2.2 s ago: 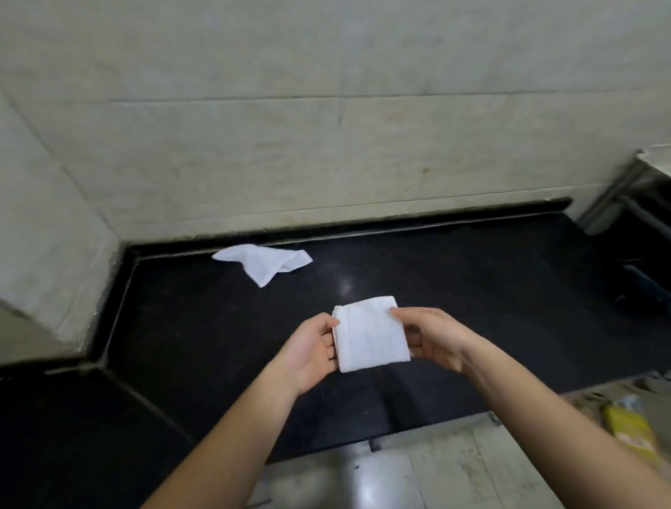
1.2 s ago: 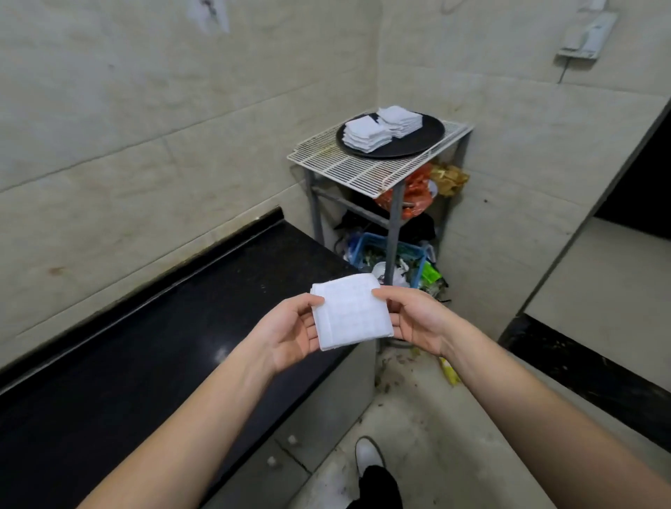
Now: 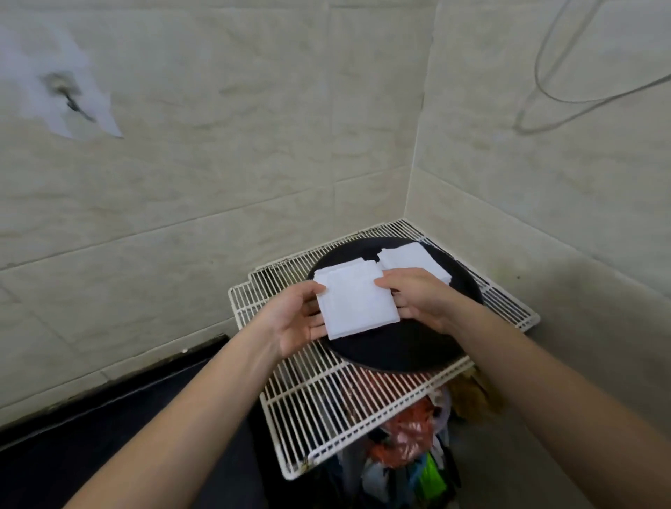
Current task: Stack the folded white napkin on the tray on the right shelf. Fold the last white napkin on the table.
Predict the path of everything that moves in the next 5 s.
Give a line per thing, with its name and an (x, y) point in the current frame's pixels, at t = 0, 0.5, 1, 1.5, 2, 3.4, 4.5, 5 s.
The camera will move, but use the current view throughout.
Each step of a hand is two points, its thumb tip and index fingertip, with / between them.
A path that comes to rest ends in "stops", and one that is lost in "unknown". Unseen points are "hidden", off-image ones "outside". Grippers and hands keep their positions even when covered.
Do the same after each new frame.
folded white napkin: (358, 300) (352, 276) (350, 278) (349, 279) (349, 279) hidden hidden hidden
left hand: (327, 294)/(333, 292) (327, 284)/(323, 282) (320, 287)/(304, 281) (335, 284)/(317, 259) (143, 342)/(103, 323) unknown
right hand: (376, 282)/(369, 281) (372, 268)/(372, 276) (374, 271)/(374, 270) (370, 271)/(352, 250) (219, 293)/(216, 264) outside outside outside

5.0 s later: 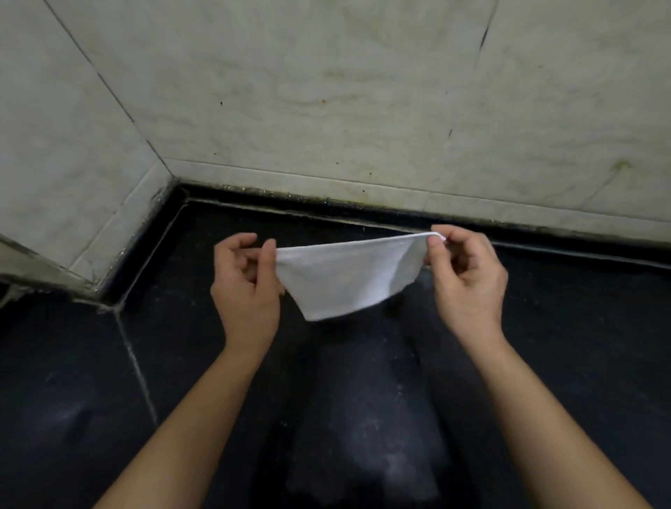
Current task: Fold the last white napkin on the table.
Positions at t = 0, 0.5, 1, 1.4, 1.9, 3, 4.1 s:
white cloth napkin: (348, 275) (388, 255) (373, 395) (371, 398) (365, 361) stops
left hand: (267, 244)/(253, 239) (304, 264)/(295, 241) (309, 475)/(316, 471) (305, 460)/(308, 442) (302, 340)/(296, 333) (329, 364)/(315, 329) (341, 365)/(324, 325)
right hand: (438, 239)/(436, 229) (475, 230)/(473, 224) (450, 455)/(442, 446) (445, 435)/(438, 423) (419, 327)/(417, 320) (382, 351)/(384, 317) (404, 354)/(423, 314)

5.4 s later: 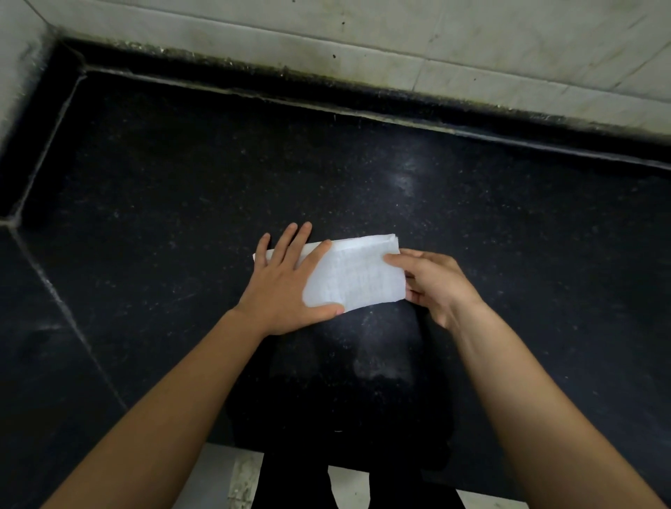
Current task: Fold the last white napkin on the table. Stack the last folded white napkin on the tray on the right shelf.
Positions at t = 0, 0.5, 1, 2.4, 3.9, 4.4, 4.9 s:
white cloth napkin: (335, 276) (304, 279) (283, 278) (291, 283) (281, 279) (302, 289) (503, 393)
left hand: (340, 306)/(325, 238) (215, 251)/(226, 261) (211, 254)/(223, 256) (274, 304)/(250, 257) (221, 291)/(219, 278) (252, 267)/(287, 263) (478, 355)/(481, 338)
right hand: (384, 257)/(387, 254) (351, 245)/(348, 250) (263, 268)/(270, 262) (304, 311)/(314, 237) (285, 265)/(287, 260) (327, 274)/(318, 257) (573, 403)/(545, 358)

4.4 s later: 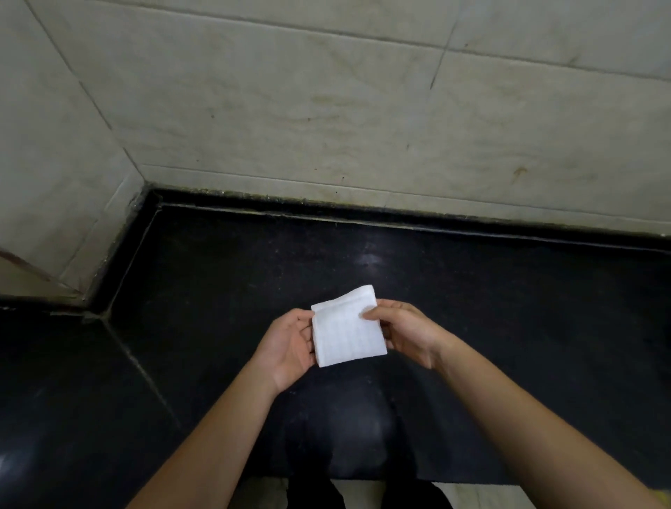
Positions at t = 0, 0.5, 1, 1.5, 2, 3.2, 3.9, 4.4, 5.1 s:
white cloth napkin: (348, 327) (469, 357) outside outside outside outside outside outside outside
left hand: (318, 316)/(334, 315) (454, 338)/(454, 334) outside outside outside outside outside outside outside
right hand: (363, 315)/(354, 308) (504, 358)/(487, 339) outside outside outside outside outside outside outside

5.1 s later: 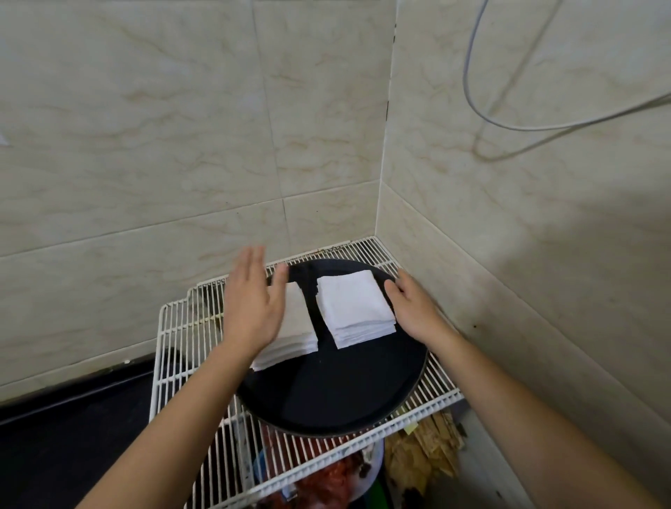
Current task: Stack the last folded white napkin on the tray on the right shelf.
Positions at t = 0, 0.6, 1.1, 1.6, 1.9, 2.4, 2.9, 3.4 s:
left hand: (282, 264)/(257, 243) (263, 324)/(265, 304) (273, 326)/(270, 299) (258, 304)/(265, 301) (251, 267)/(266, 273) (274, 263)/(293, 286) (334, 265)/(342, 285) (264, 281)/(272, 276)
right hand: (384, 279)/(385, 274) (379, 304)/(373, 288) (374, 305)/(371, 288) (387, 297)/(392, 280) (329, 343)/(312, 353) (299, 349)/(283, 358) (355, 328)/(338, 341) (368, 291)/(377, 276)

